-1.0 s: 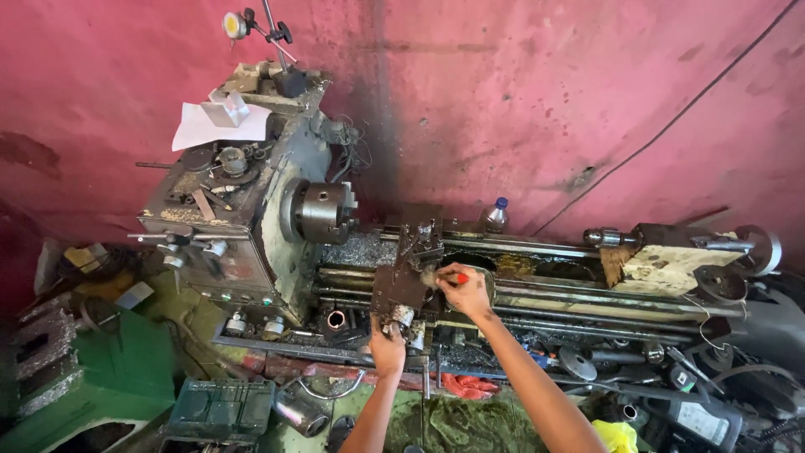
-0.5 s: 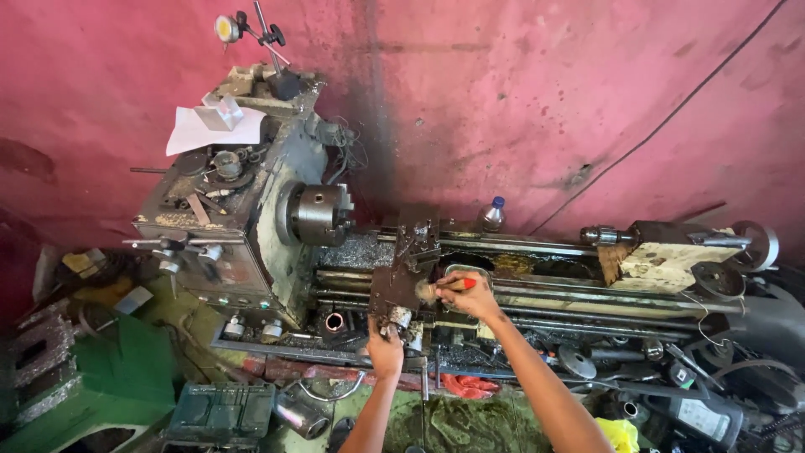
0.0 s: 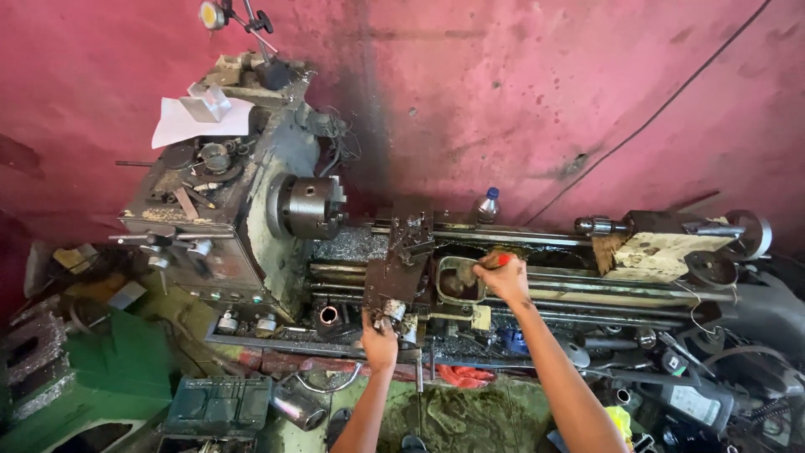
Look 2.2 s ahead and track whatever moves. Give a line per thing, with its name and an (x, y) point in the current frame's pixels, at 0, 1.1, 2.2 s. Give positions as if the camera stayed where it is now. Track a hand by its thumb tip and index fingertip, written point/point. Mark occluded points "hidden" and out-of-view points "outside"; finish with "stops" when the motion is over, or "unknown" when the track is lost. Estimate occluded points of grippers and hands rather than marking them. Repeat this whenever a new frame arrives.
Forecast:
small brush with red handle: (485, 266) (452, 219) (451, 214)
left hand: (385, 320)/(363, 305) (404, 231)/(388, 226) (411, 231)/(411, 244)
right hand: (475, 265)/(479, 276) (439, 221)/(442, 213) (436, 217)/(440, 210)

